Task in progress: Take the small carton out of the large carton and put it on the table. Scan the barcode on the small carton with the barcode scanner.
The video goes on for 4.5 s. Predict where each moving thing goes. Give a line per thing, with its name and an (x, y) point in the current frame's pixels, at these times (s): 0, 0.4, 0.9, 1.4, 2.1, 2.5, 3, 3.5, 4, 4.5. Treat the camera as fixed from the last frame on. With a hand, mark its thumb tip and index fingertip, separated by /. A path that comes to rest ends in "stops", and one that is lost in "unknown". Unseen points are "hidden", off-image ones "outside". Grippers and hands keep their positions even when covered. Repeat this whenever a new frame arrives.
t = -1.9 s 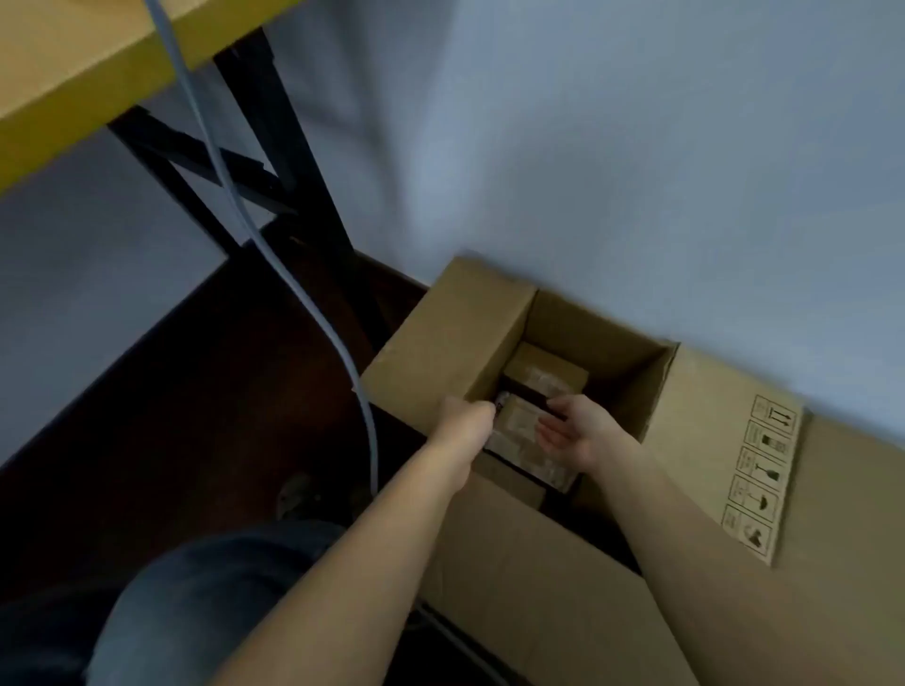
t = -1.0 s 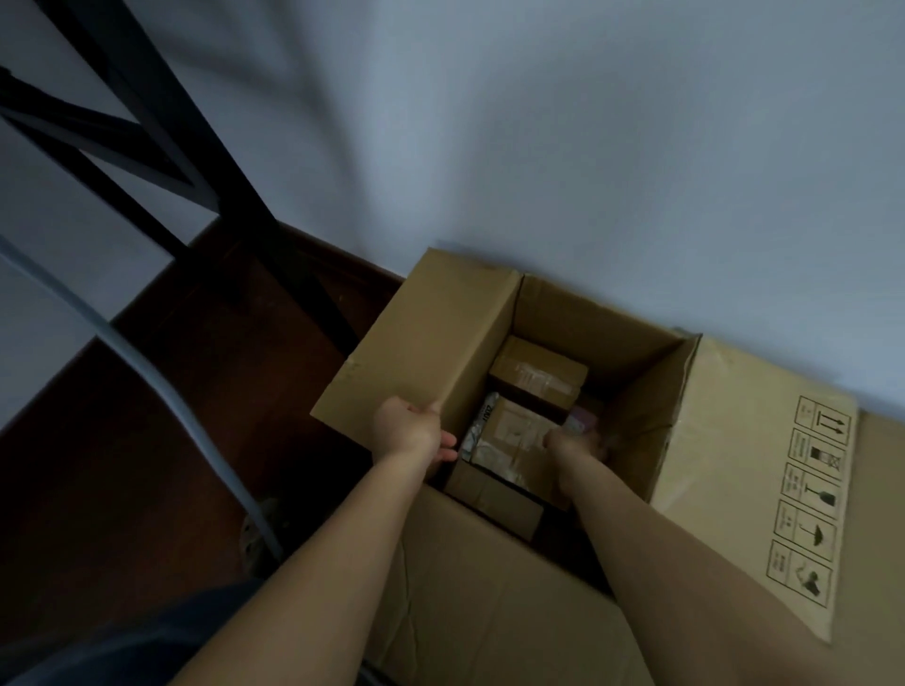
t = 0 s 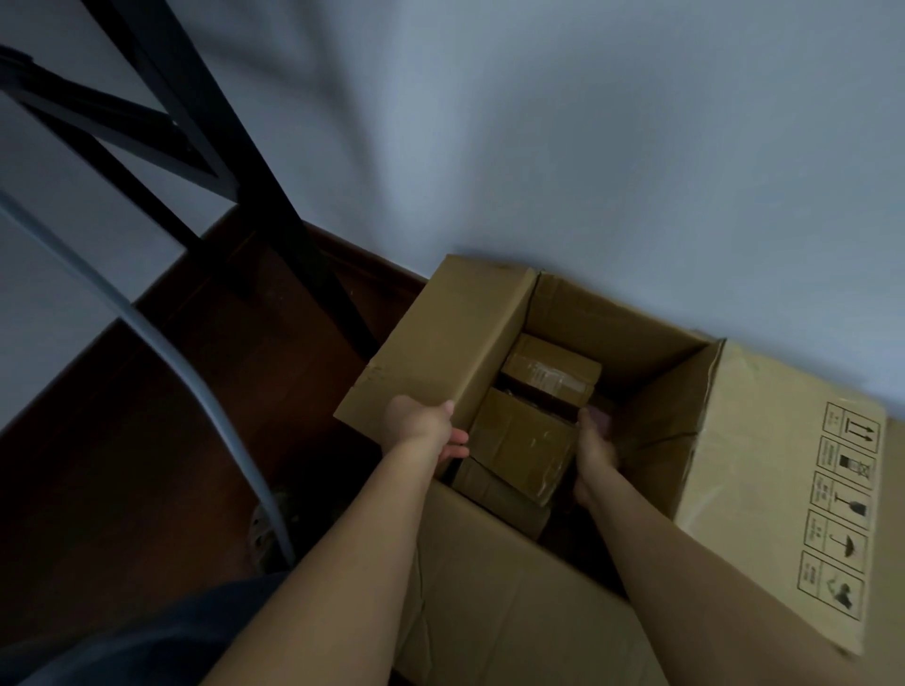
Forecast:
small carton with yellow tape: (523, 444) (522, 448) (521, 450) (550, 416) (619, 387) (843, 329) hidden hidden hidden hidden
left hand: (446, 404)/(438, 414) (446, 403)/(438, 414) (445, 404)/(439, 415) (471, 436)/(449, 422) (473, 302)/(381, 292) (499, 121)/(491, 208) unknown
right hand: (580, 401)/(586, 435) (575, 403)/(594, 434) (558, 413)/(549, 457) (564, 387)/(620, 415) (692, 369)/(684, 333) outside/(881, 271) unknown

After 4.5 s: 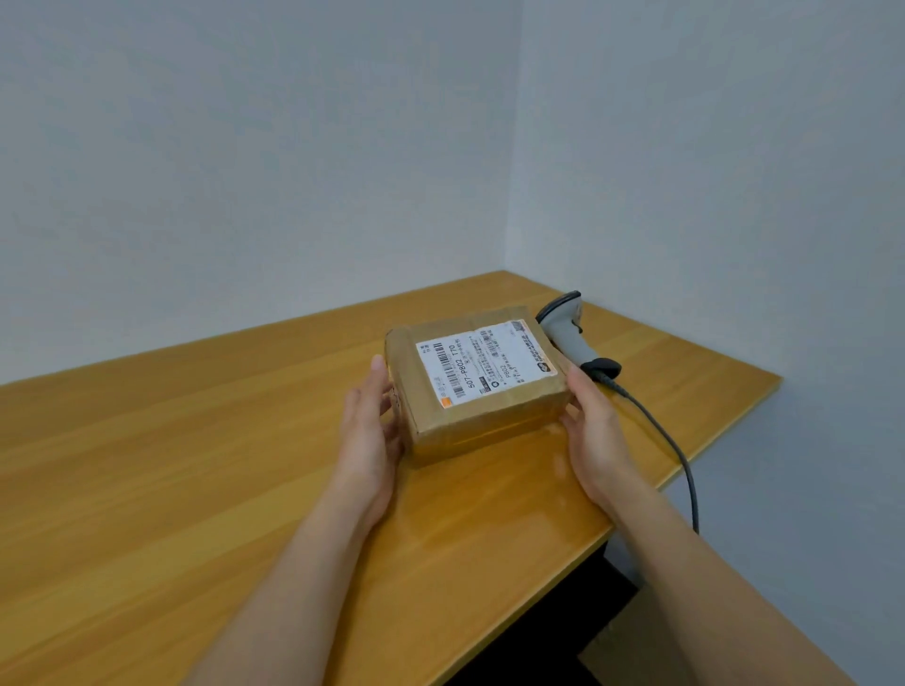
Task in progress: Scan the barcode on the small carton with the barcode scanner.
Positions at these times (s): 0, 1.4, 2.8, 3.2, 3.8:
small carton with yellow tape: (475, 382) (470, 331) (435, 347) (416, 349) (407, 339)
gray corded barcode scanner: (570, 334) (570, 334) (564, 374) (578, 329) (592, 294)
left hand: (388, 358)/(400, 380) (466, 395)/(397, 333) (432, 387)/(373, 343) (408, 399)/(353, 356) (403, 376)/(349, 354)
right hand: (567, 365)/(545, 352) (491, 352)/(487, 339) (562, 402)/(559, 403) (554, 349)/(561, 363) (558, 313)/(579, 345)

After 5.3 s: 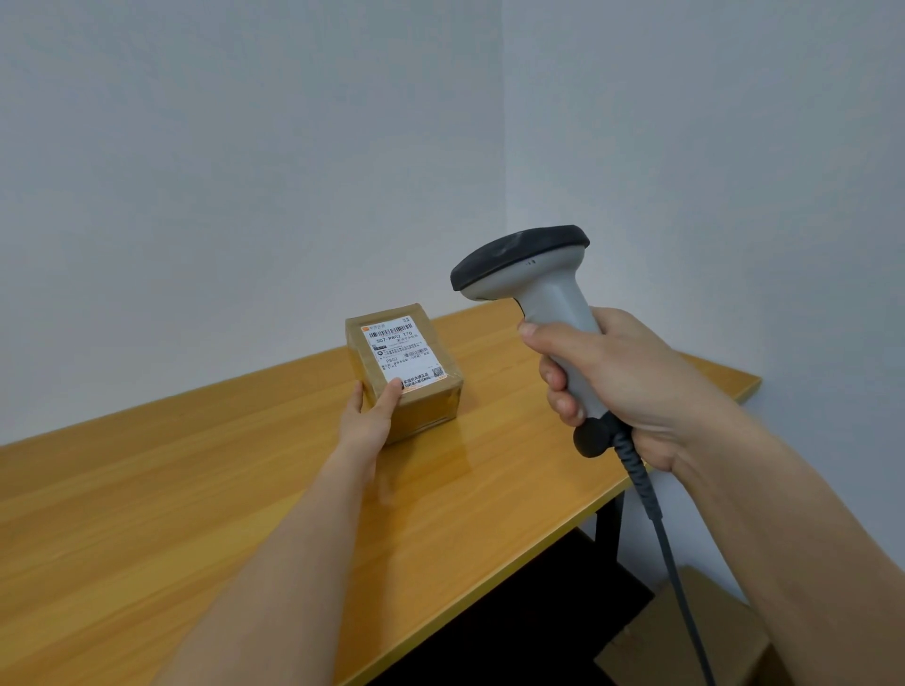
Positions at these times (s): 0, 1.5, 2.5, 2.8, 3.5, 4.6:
small carton with yellow tape: (404, 369) (428, 369) (387, 372) stops
gray corded barcode scanner: (549, 304) (526, 391) (510, 320) (507, 306) (504, 300) (510, 311)
left hand: (400, 377)/(361, 382) (423, 412)/(386, 393) (402, 395)/(355, 394) stops
right hand: (515, 325)/(541, 345) (494, 401)/(498, 380) (512, 284)/(480, 334) (506, 271)/(472, 324) (504, 264)/(468, 320) (505, 300)/(487, 333)

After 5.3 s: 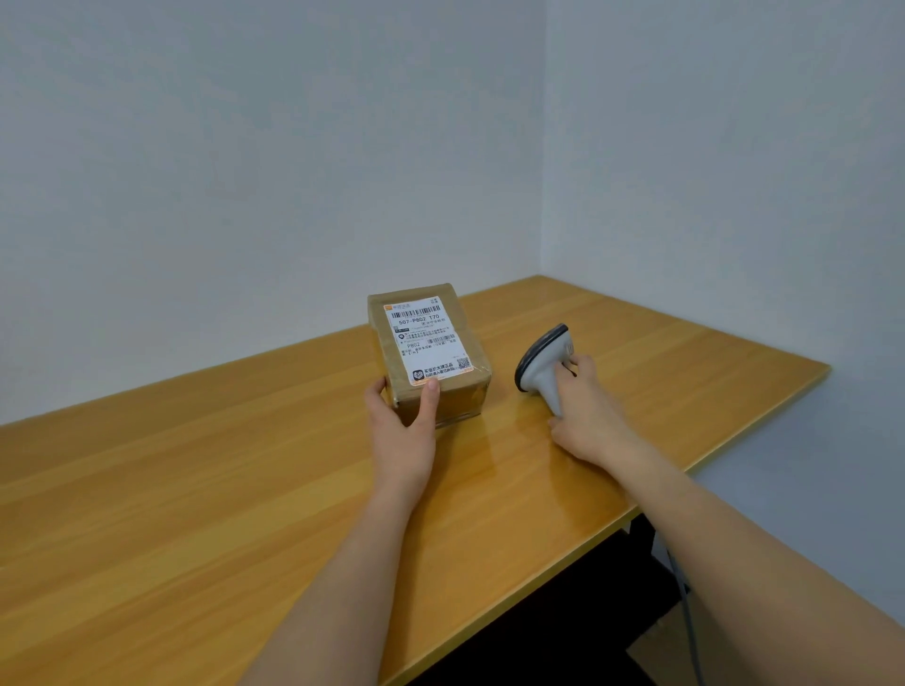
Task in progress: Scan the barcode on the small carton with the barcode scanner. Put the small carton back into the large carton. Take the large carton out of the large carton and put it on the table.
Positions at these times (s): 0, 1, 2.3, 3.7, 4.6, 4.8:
small carton with yellow tape: (428, 352) (435, 328) outside outside stops
gray corded barcode scanner: (547, 368) (560, 383) (550, 374) stops
left hand: (432, 378)/(389, 373) (444, 381)/(400, 367) outside outside outside outside
right hand: (558, 419)/(557, 380) (562, 366)/(578, 327) outside outside outside outside

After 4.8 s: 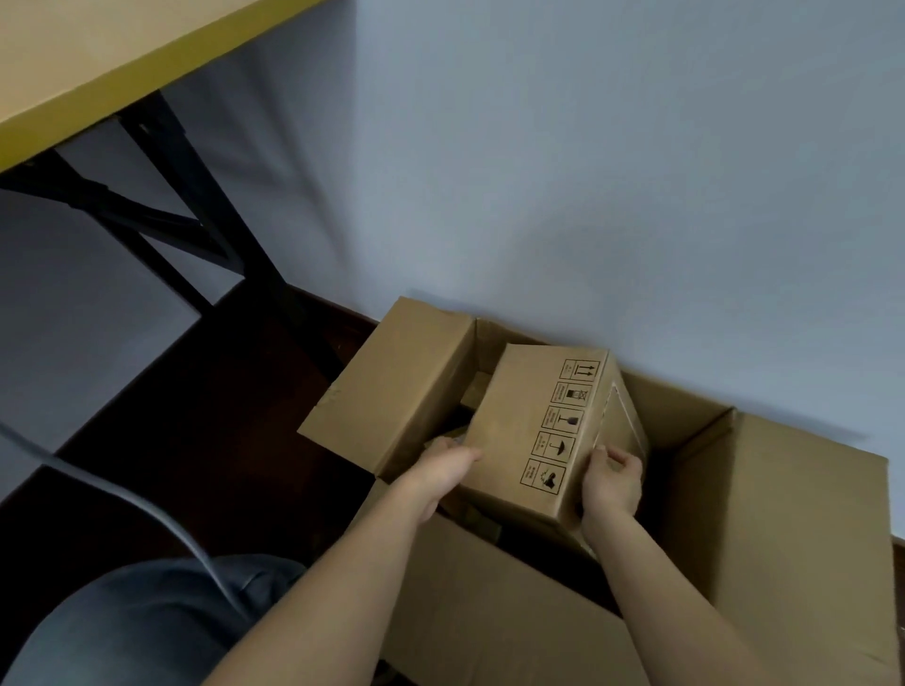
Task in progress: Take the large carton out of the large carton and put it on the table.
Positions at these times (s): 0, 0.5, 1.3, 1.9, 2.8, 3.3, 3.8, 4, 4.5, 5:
large carton with printed handling symbols: (552, 436) (551, 435) (527, 409) (425, 323) outside hidden hidden hidden hidden hidden
left hand: (481, 449)/(458, 440) (497, 453)/(470, 436) (470, 378)/(434, 387) (311, 298)/(307, 323) outside unknown
right hand: (598, 443)/(603, 445) (605, 486)/(594, 518) (581, 465)/(567, 487) (529, 363)/(540, 384) (498, 119)/(546, 155) unknown

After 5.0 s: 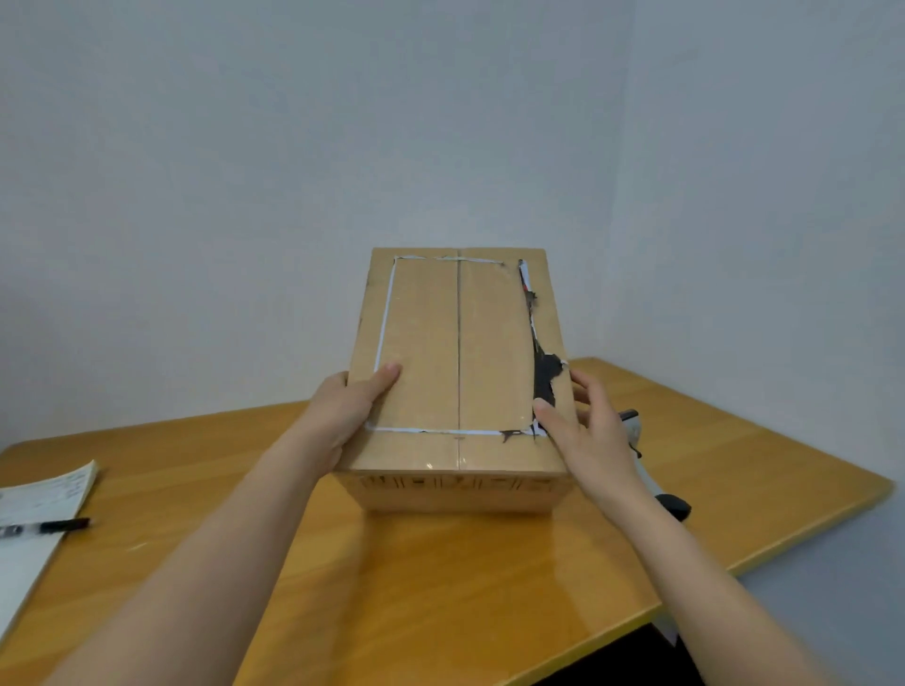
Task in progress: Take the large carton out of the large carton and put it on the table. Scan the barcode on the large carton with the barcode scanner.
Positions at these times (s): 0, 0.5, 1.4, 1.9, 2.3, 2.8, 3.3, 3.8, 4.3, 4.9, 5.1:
gray corded barcode scanner: (643, 460) (643, 460) (643, 460) (643, 460) (643, 460) (643, 460) (616, 444) (627, 454) (663, 430) (679, 500) (664, 550)
large carton with printed handling symbols: (457, 379) (455, 421) (404, 449) (442, 448) (442, 439) (447, 435) (472, 426) (476, 421) (477, 425) (478, 436) (477, 438)
left hand: (403, 361)/(390, 382) (391, 374)/(391, 392) (472, 432)/(440, 390) (372, 440)/(415, 397) (405, 362)/(380, 358) (464, 376)/(429, 368) (440, 376)/(419, 347) (499, 411)/(496, 370) (448, 418)/(456, 362) (408, 455)/(418, 387) (397, 463)/(418, 390)
right hand: (536, 398)/(558, 366) (536, 363)/(540, 376) (542, 370)/(542, 353) (555, 361)/(534, 363) (517, 362)/(493, 398) (537, 382)/(533, 362) (616, 435)/(638, 414) (625, 486)/(640, 494) (663, 481)/(664, 455) (663, 518)/(655, 504) (647, 559)/(632, 547)

